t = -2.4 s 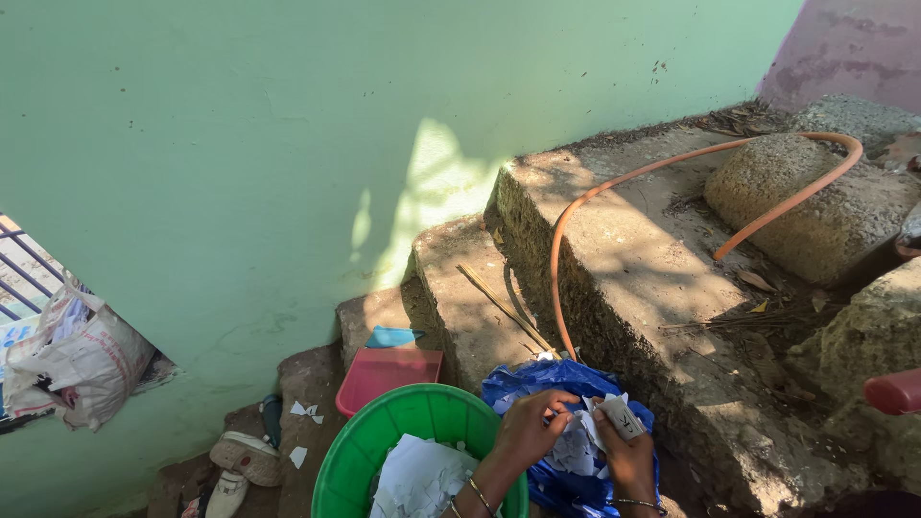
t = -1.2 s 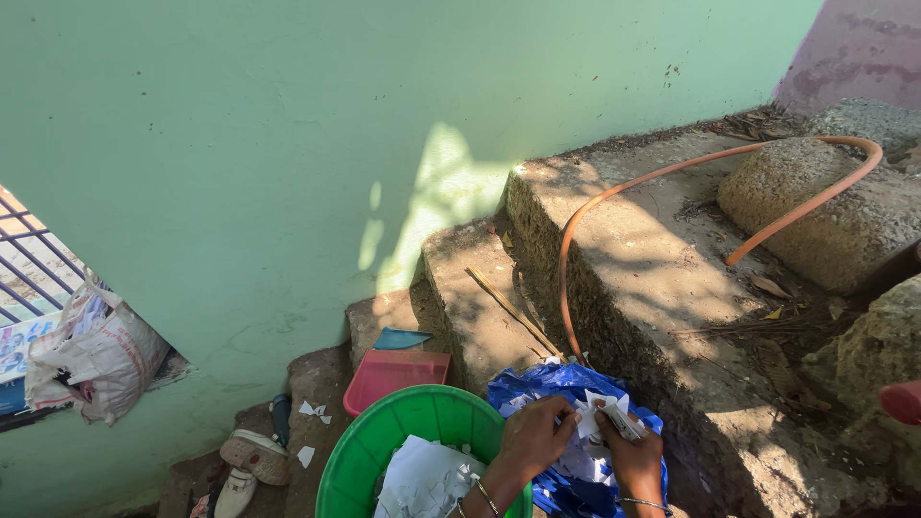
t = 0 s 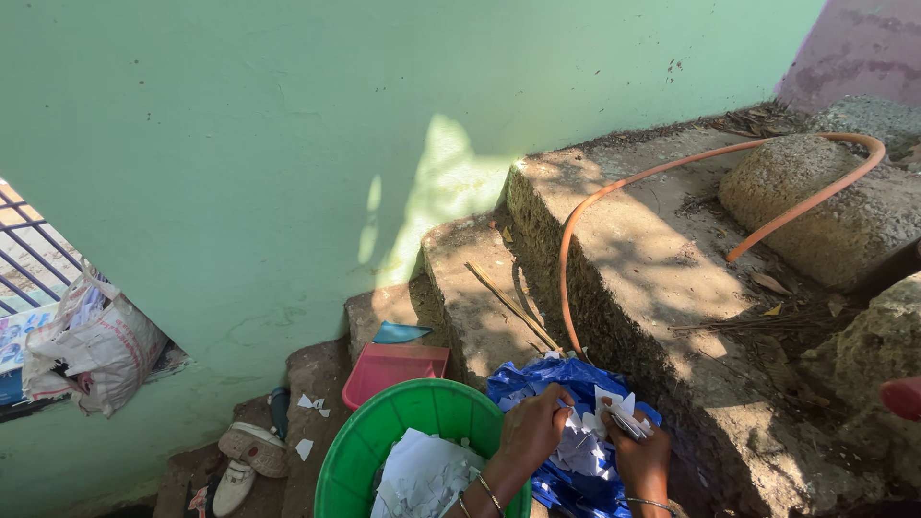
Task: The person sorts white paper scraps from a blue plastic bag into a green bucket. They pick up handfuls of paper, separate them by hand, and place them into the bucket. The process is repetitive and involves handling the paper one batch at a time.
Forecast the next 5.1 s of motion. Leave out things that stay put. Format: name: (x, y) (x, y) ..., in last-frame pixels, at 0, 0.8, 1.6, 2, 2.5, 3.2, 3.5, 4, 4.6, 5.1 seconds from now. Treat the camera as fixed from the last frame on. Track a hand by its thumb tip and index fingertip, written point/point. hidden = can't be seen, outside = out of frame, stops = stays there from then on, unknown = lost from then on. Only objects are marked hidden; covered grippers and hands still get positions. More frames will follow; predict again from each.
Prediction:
stack of white paper scraps with a black letter: (623, 416) (604, 417) (622, 418) (617, 416) (612, 414) (589, 420) (583, 410) (587, 404) (608, 406) (607, 406)
left hand: (570, 410)/(566, 402) (570, 410)/(579, 393) (571, 407)/(565, 401) (567, 417)/(574, 398) (580, 417)/(577, 398) (583, 423)/(579, 414) (578, 416)/(572, 402) (578, 412)/(566, 403) (573, 412)/(572, 400) (575, 405)/(574, 393)
right hand: (605, 416)/(606, 407) (595, 423)/(590, 406) (613, 414)/(610, 407) (609, 416)/(605, 412) (601, 412)/(594, 398) (584, 429)/(587, 409) (587, 421)/(587, 410) (589, 416)/(592, 406) (605, 412)/(609, 411) (605, 414)/(603, 408)

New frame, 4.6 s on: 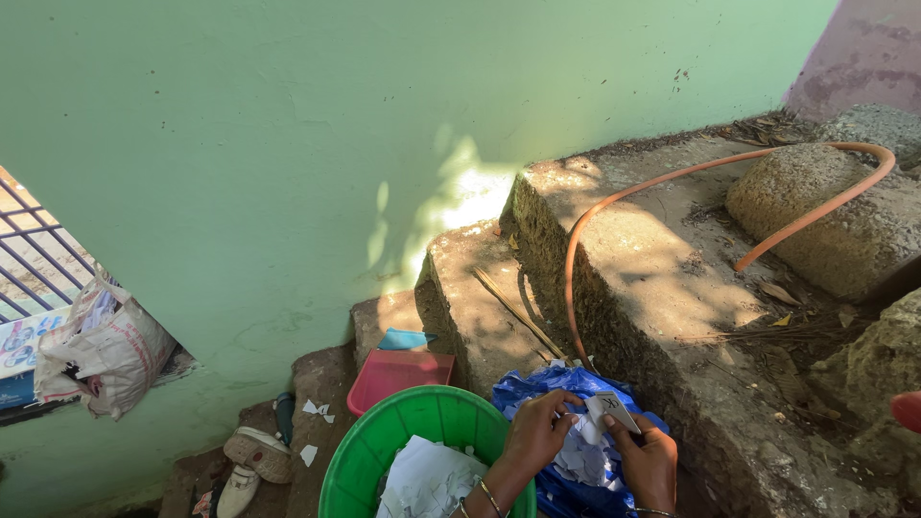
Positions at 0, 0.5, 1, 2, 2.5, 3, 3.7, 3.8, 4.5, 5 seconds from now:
stack of white paper scraps with a black letter: (613, 413) (612, 413) (606, 413) (611, 422) (608, 427) (578, 438) (578, 438) (578, 438) hidden hidden
left hand: (578, 419)/(577, 407) (580, 411)/(579, 399) (584, 417)/(569, 418) (583, 420)/(571, 412) (564, 405)/(570, 397) (563, 410)/(571, 393) (559, 419)/(577, 413) (557, 420)/(577, 415) (559, 419)/(575, 418) (561, 428)/(580, 423)
right hand: (610, 420)/(614, 418) (610, 422)/(608, 415) (603, 420)/(602, 417) (603, 427)/(602, 421) (608, 430)/(600, 424) (610, 429)/(605, 409) (599, 467)/(579, 454) (592, 462)/(577, 445) (598, 476)/(576, 471) (607, 470)/(590, 440)

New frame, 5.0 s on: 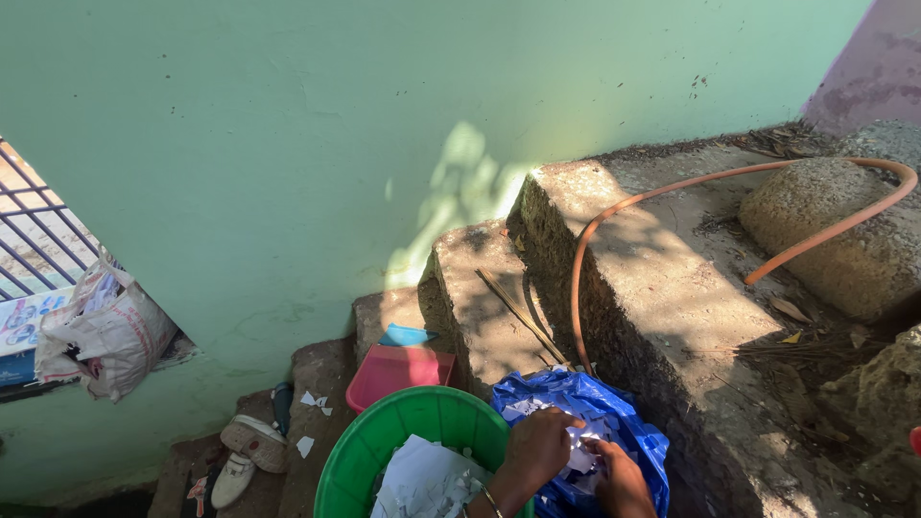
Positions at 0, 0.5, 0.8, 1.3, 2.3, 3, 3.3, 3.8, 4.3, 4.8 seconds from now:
handful of crumpled white paper scraps: hidden hidden hidden hidden hidden (447, 485) (447, 485) (494, 425) (606, 429) (611, 434)
left hand: (562, 435)/(581, 430) (538, 389)/(554, 385) (449, 408)/(457, 405) (430, 459)/(439, 452) (428, 459)/(442, 452) (445, 437)/(438, 444) (441, 413)/(443, 430) (454, 388)/(474, 393) (583, 444)/(577, 409) (581, 434)/(573, 428)
right hand: (605, 477)/(589, 447) (553, 446)/(541, 441) (442, 484)/(433, 471) outside/(443, 484) outside/(462, 501) (439, 494)/(443, 462) (435, 477)/(448, 449) (491, 416)/(492, 417) (605, 421)/(609, 420) (604, 426)/(607, 427)

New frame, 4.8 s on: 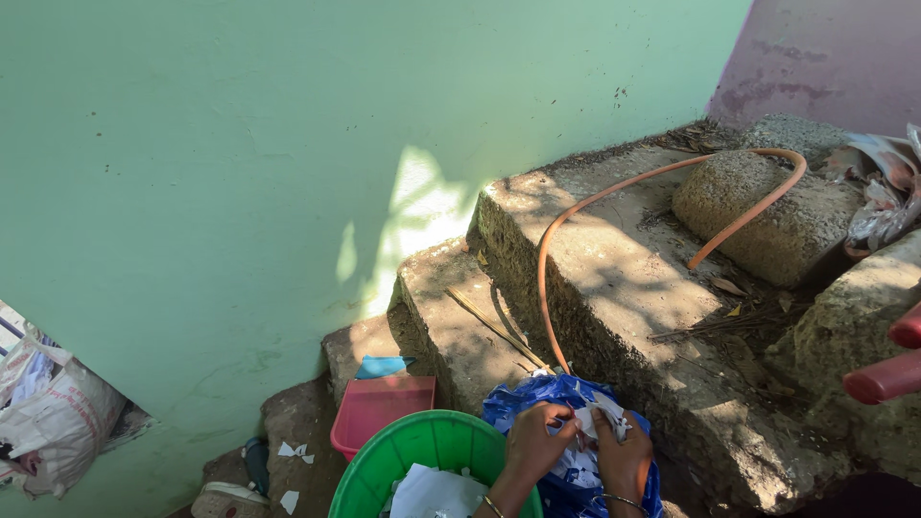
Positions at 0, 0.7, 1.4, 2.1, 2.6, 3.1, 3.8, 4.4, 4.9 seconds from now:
handful of crumpled white paper scraps: (604, 419) (618, 423) (616, 420) (610, 421) (604, 421) (600, 418) (604, 414) (591, 429) (587, 431)
left hand: (578, 423)/(570, 419) (571, 414)/(563, 401) (589, 430)/(572, 432) (566, 422)/(569, 410) (571, 433)/(575, 401) (573, 434)/(576, 424) (561, 427)/(566, 400) (576, 430)/(571, 424) (574, 433)/(571, 421)
right hand: (597, 413)/(599, 414) (619, 413)/(624, 411) (615, 414)/(615, 410) (611, 419)/(611, 403) (607, 435)/(598, 413) (600, 427)/(602, 408) (609, 423)/(614, 401) (598, 445)/(592, 405) (599, 454)/(587, 414)

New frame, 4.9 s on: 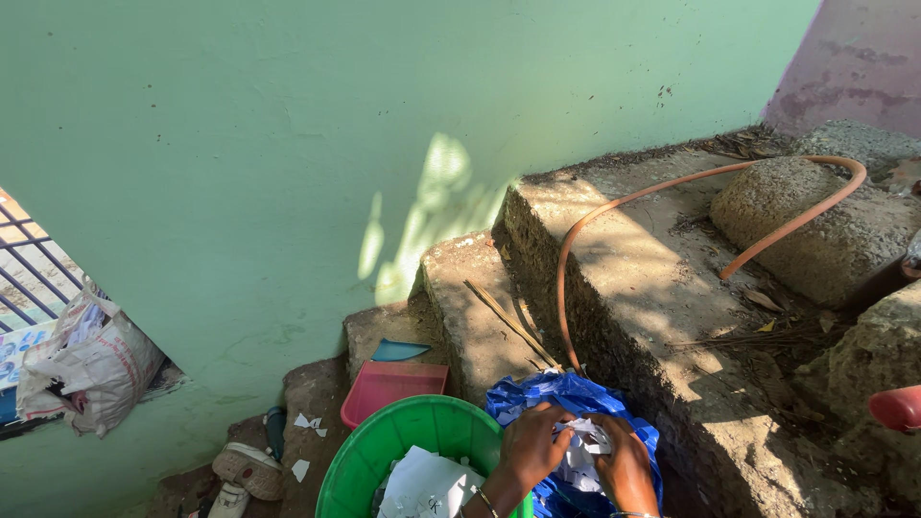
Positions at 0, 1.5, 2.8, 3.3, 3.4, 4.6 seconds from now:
handful of crumpled white paper scraps: (587, 433) (603, 425) (612, 422) (607, 424) stops
right hand: (597, 458)/(589, 416) (598, 417)/(603, 415) (612, 418)/(620, 411) (610, 419)/(613, 411) (609, 420)/(613, 413) (597, 427)/(606, 412)

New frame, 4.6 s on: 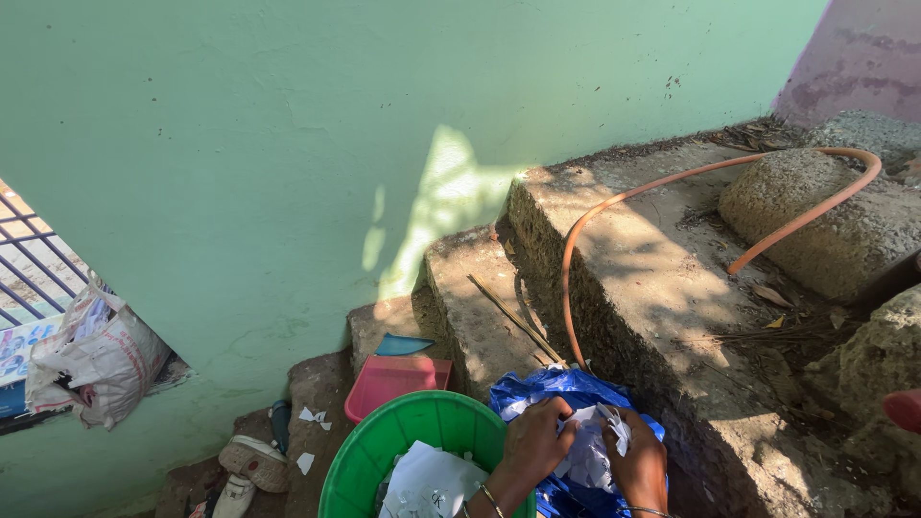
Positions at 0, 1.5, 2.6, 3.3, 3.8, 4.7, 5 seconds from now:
handful of crumpled white paper scraps: (610, 427) (589, 432) (596, 424) (599, 422) (589, 423) hidden hidden
left hand: (577, 424)/(565, 416) (588, 439)/(584, 422) (580, 419)/(568, 424) (579, 423)/(574, 414) (577, 432)/(579, 411) stops
right hand: (603, 425)/(612, 409) (595, 435)/(591, 406) (593, 431)/(602, 408) (588, 421)/(600, 400) (591, 430)/(594, 399) stops

